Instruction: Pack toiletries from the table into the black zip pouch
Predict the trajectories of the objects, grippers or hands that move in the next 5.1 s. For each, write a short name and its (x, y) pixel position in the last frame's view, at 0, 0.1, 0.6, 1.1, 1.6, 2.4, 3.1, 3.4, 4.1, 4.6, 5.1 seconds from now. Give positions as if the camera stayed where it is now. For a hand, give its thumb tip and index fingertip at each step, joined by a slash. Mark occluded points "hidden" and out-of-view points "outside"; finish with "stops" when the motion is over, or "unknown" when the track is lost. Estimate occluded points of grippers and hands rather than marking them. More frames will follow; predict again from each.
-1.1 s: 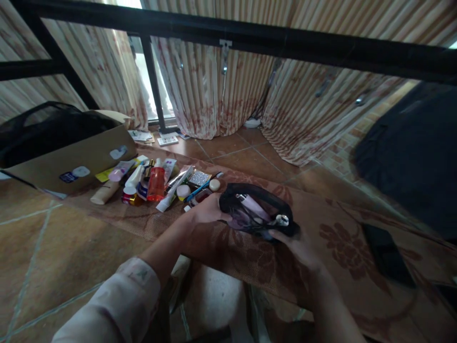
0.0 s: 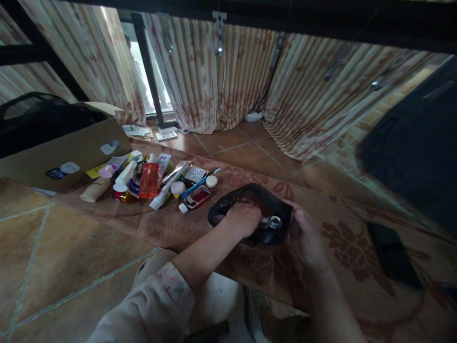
pale pink tube: (262, 218) (263, 216) (267, 220) (252, 191) (251, 191) (252, 200) (250, 195) (254, 198) (259, 203) (265, 211) (265, 206)
left hand: (257, 220)/(260, 219) (256, 217)/(260, 216) (267, 235)/(263, 227) (272, 196)/(271, 197) (269, 195)/(269, 199) (263, 198)/(268, 204) (260, 203)/(265, 207) (265, 206)/(267, 209) (269, 202)/(276, 209) (280, 219)/(274, 221) (274, 210)/(275, 211)
right hand: (294, 211)/(281, 202) (290, 213)/(281, 201) (281, 214)/(278, 206) stops

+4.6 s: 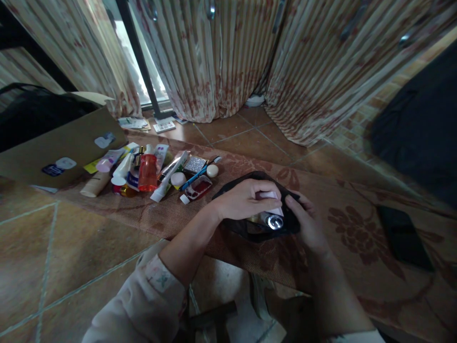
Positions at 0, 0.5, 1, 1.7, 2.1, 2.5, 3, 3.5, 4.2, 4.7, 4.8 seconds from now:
left hand: (286, 206)/(279, 208) (279, 197)/(280, 198) (277, 200)/(279, 200) (278, 205)/(279, 204) (276, 207)/(278, 206) (277, 208)/(277, 205) (280, 205)/(279, 205) (282, 203)/(279, 203) (285, 195)/(277, 203) (283, 191)/(276, 204) (283, 191)/(276, 204)

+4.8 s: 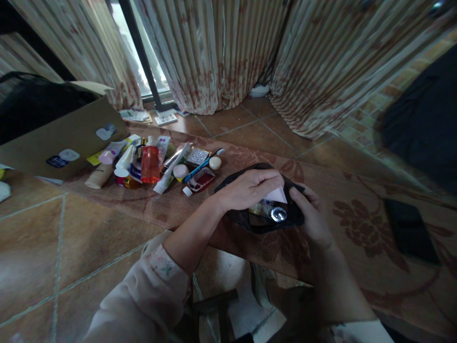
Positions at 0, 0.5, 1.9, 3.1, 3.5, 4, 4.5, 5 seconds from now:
left hand: (288, 182)/(280, 195) (289, 182)/(281, 195) (288, 198)/(282, 200) (284, 204)/(282, 202) (286, 202)/(288, 204) (286, 201)/(285, 201) stops

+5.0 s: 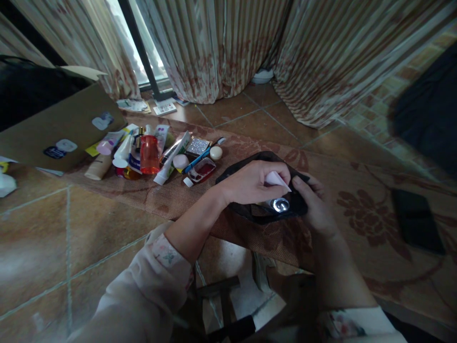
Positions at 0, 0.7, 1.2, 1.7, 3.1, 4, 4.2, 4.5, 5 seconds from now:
left hand: (289, 193)/(286, 191) (289, 191)/(285, 189) (290, 189)/(286, 188) (290, 186)/(287, 188) (287, 178)/(289, 186) stops

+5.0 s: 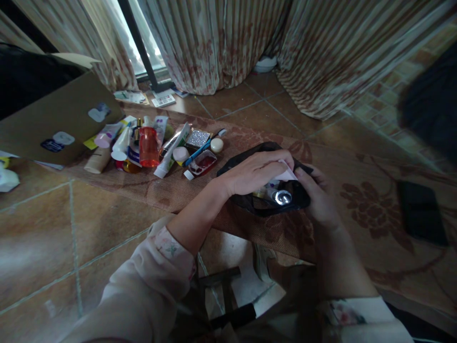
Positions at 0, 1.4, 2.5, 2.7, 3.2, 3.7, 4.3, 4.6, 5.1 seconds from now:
pale pink tube: (285, 171) (282, 169) (280, 169) (280, 169) (280, 169) (281, 170) (281, 170) (280, 170) (273, 161)
left hand: (289, 165)/(290, 178) (298, 169)/(289, 179) (309, 179)/(289, 180) (309, 180)/(289, 181) (309, 183)/(289, 181) (307, 184)/(289, 182) (305, 185)/(291, 181) (300, 182)/(291, 180) (290, 171)/(284, 166)

